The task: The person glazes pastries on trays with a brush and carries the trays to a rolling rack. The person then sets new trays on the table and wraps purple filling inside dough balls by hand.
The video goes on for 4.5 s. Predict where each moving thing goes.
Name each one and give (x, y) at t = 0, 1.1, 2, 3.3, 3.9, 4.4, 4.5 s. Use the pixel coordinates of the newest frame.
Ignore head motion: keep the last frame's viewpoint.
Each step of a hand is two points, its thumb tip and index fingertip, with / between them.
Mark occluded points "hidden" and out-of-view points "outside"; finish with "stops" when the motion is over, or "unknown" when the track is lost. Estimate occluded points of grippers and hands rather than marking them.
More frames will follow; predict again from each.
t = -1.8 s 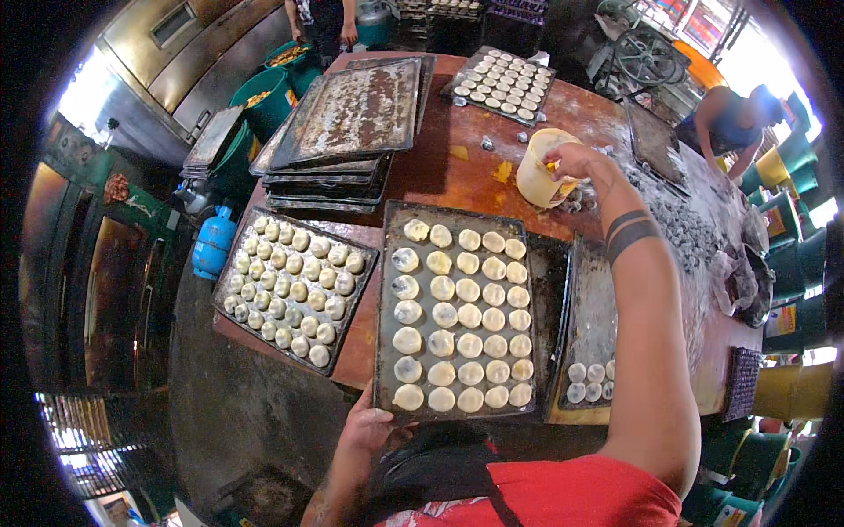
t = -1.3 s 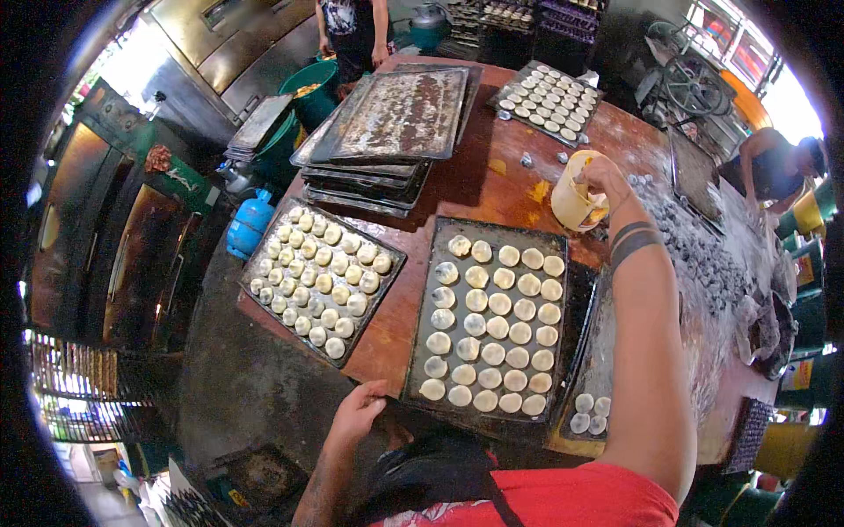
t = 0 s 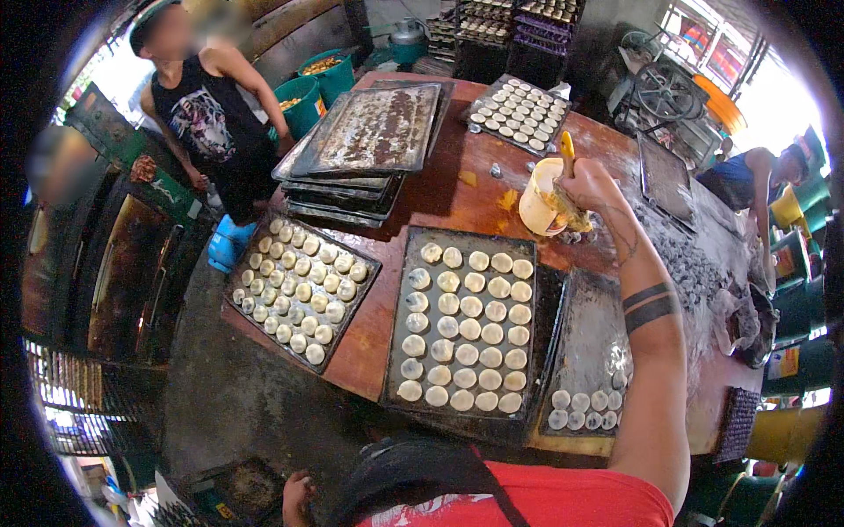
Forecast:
yellow-handled pastry brush: (568, 184) (579, 193) (643, 412) (662, 388) (577, 360) (315, 352) (328, 327)
left hand: (306, 480)/(308, 473) (305, 453)/(306, 445) (330, 412)/(332, 408) (332, 409)/(338, 403) (326, 438)/(326, 431) (315, 481)/(316, 474) (309, 488)/(310, 481)
right hand: (564, 179)/(577, 181) (576, 183)/(583, 184) (652, 410)/(651, 412) (662, 380)/(663, 388) (584, 352)/(585, 352) (318, 348)/(324, 343) (334, 320)/(340, 313)

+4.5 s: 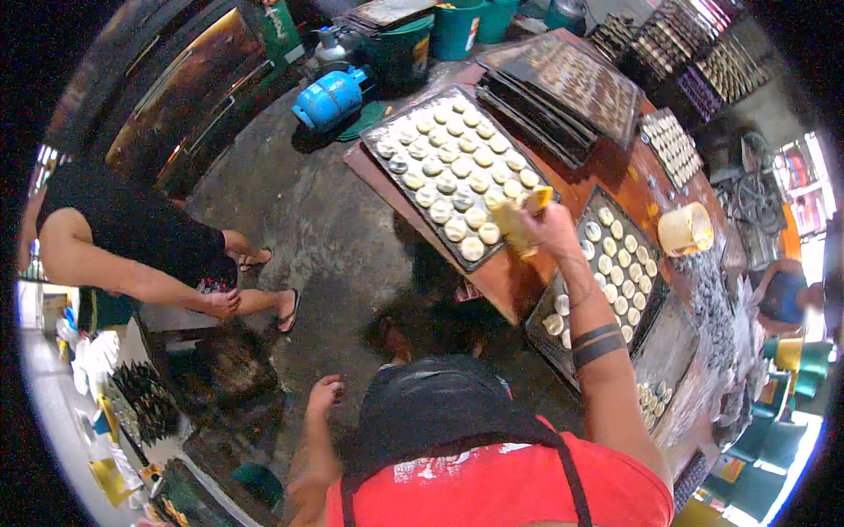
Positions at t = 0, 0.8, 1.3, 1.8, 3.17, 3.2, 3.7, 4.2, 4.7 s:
baking tray of flat round pastries: (609, 279) (609, 279) (609, 279) (595, 275) (475, 189) (476, 194) (476, 203) (439, 241) (431, 339)
baking tray of plump round pastries: (455, 171) (455, 171) (455, 171) (455, 171) (256, 127) (257, 123) (273, 84) (291, 35) outside
yellow-handled pastry brush: (524, 217) (708, 191) (701, 231) (701, 231) hidden hidden hidden hidden hidden
left hand: (341, 385)/(341, 377) (325, 364)/(323, 353) (397, 301)/(396, 290) (534, 313)/(533, 296) (188, 222)/(189, 198) (188, 217)/(191, 192) (184, 188)/(193, 148) (199, 151)/(208, 113) (243, 87)/(257, 58)
right hand: (523, 214)/(527, 210) (707, 189)/(710, 193) (709, 241)/(713, 240) (618, 345)/(627, 345) (463, 271)/(472, 276) (464, 274)/(473, 279) (462, 310)/(476, 300) (399, 338)/(416, 322) (358, 400)/(375, 394)

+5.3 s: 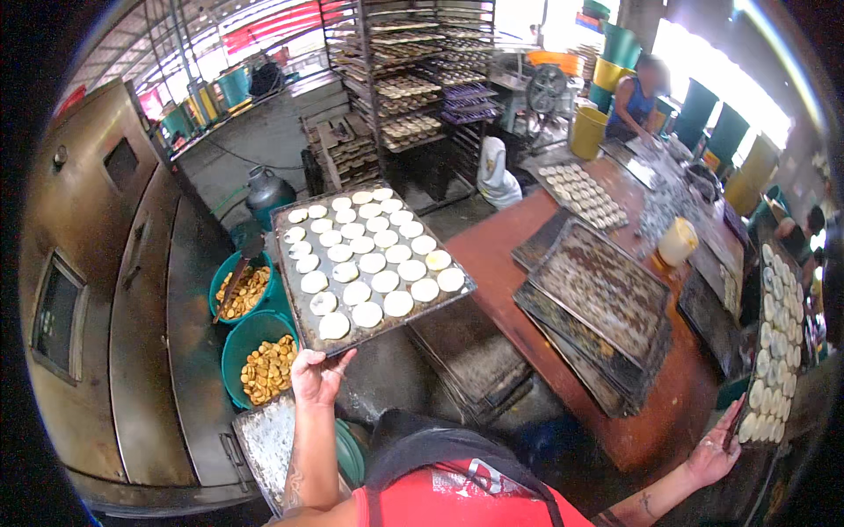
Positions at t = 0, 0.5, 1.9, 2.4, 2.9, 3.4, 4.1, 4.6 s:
baking tray of flat round pastries: (774, 345) (668, 197) (608, 174) (541, 192) (525, 186) (523, 188) (531, 196) (512, 200)
baking tray of plump round pastries: (369, 263) (368, 235) (437, 185) (427, 169) (424, 171) (428, 175) (426, 153) (419, 111)
left hand: (317, 357)/(323, 325) (314, 306)/(323, 278) (441, 247)/(439, 232) (427, 221)/(421, 212) (420, 251)/(419, 242) (409, 269)/(416, 262) (439, 246)/(435, 235) (422, 202)/(414, 192)
right hand: (735, 439)/(748, 403) (643, 325)/(665, 291) (588, 251)/(619, 237) (538, 266)/(557, 256) (523, 253)/(543, 244) (523, 252)/(542, 240) (535, 256)/(551, 250) (509, 277)/(530, 277)

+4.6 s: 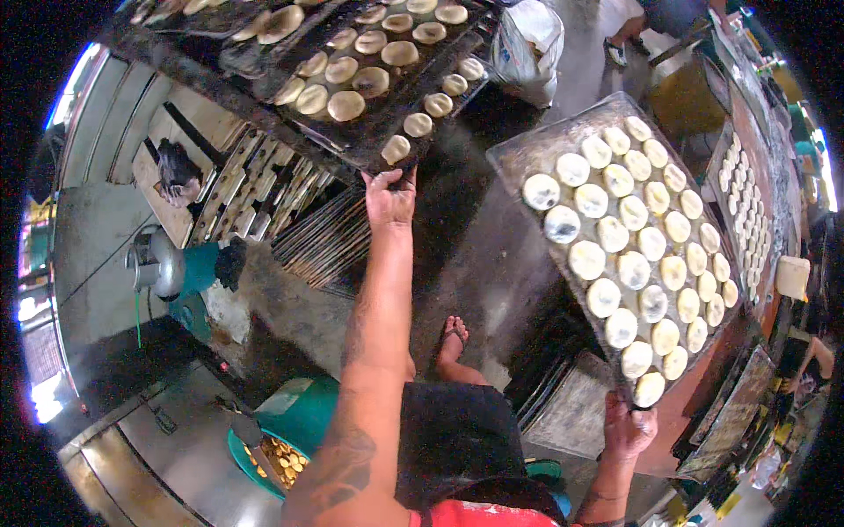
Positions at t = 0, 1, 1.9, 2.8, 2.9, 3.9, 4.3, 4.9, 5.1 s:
baking tray of flat round pastries: (629, 248) (567, 236) (493, 307) (648, 266) stops
left hand: (398, 177)/(369, 153) (347, 429)/(342, 421) (363, 487)/(361, 477) (363, 508)/(365, 496) (352, 526)/(354, 513) (461, 481)/(464, 465) outside/(616, 515) (579, 479)/(575, 468) (584, 502)/(582, 490)
right hand: (631, 414)/(642, 375) (547, 344)/(549, 311) (508, 313)/(509, 280) (514, 388)/(516, 381) (540, 448)/(538, 445) outside outside outside outside

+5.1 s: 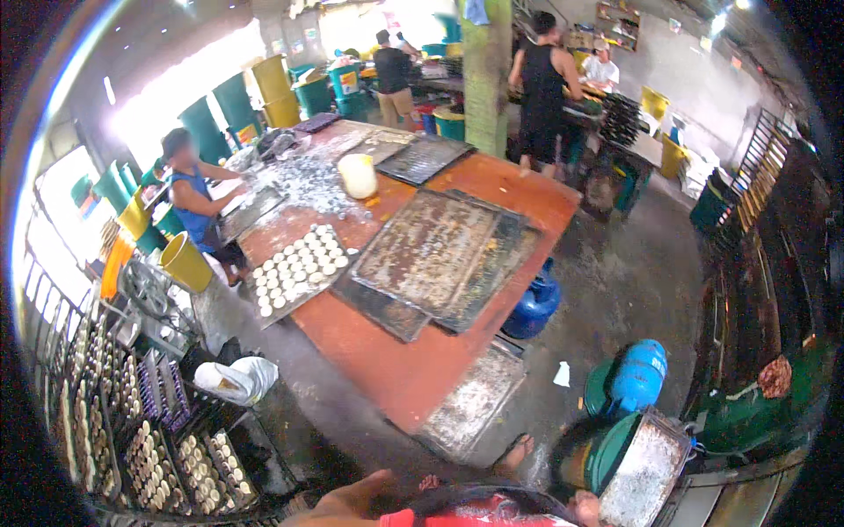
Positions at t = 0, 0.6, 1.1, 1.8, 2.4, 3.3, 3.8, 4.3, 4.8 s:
left hand: (404, 481)/(405, 477) (588, 355)/(587, 349) (576, 297)/(569, 300) (614, 184)/(611, 185) (556, 152)/(550, 153) (458, 121)/(451, 123) (423, 128)/(419, 136) (418, 129)/(419, 137) (421, 115)/(418, 121)
right hand: (574, 494)/(575, 492) (662, 393)/(660, 391) (683, 314)/(678, 315) (659, 222)/(657, 225) (582, 166)/(580, 169) (459, 126)/(459, 129) (417, 122)/(414, 125) (392, 125)/(389, 128) (394, 130)/(395, 133)

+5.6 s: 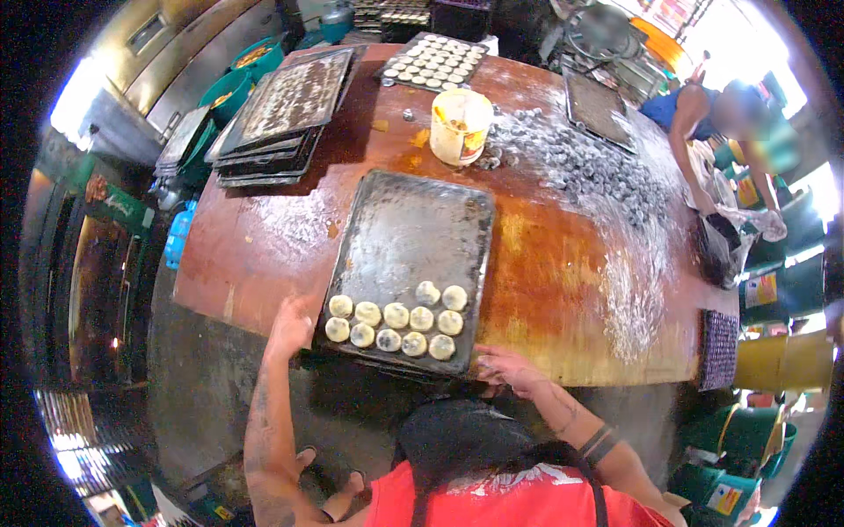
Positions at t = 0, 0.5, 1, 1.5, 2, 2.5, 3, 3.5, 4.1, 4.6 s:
baking tray with a dozen pastries: (409, 270) (459, 259) (563, 278) stops
empty dark baking tray: (396, 369) (446, 362) hidden hidden hidden hidden hidden hidden hidden hidden
tray of purple filling balls: (719, 349) (719, 349) (719, 349) (739, 348) (740, 356) (715, 368) (677, 373) (440, 342) (414, 278) (430, 277)
small pale dough scrap: hidden hidden hidden (753, 339) (756, 347) (743, 347) (689, 340) (391, 324) (394, 278) (440, 268)
left hand: (308, 315)/(306, 297) (381, 288)/(383, 281) (516, 304)/(512, 292) (618, 306)/(619, 282) (697, 339)/(699, 321) (694, 319)/(695, 324) (623, 373)/(634, 361) (356, 435)/(358, 390) (335, 356)/(342, 325) (408, 238)/(409, 227)
right hand: (481, 361)/(479, 346) (512, 345)/(527, 320) (628, 342)/(627, 324) (718, 379)/(718, 382) (724, 384)/(728, 384) (698, 431)/(702, 417) (674, 448)/(692, 424) (548, 441)/(552, 387) (442, 413)/(432, 389) (450, 443)/(434, 411)

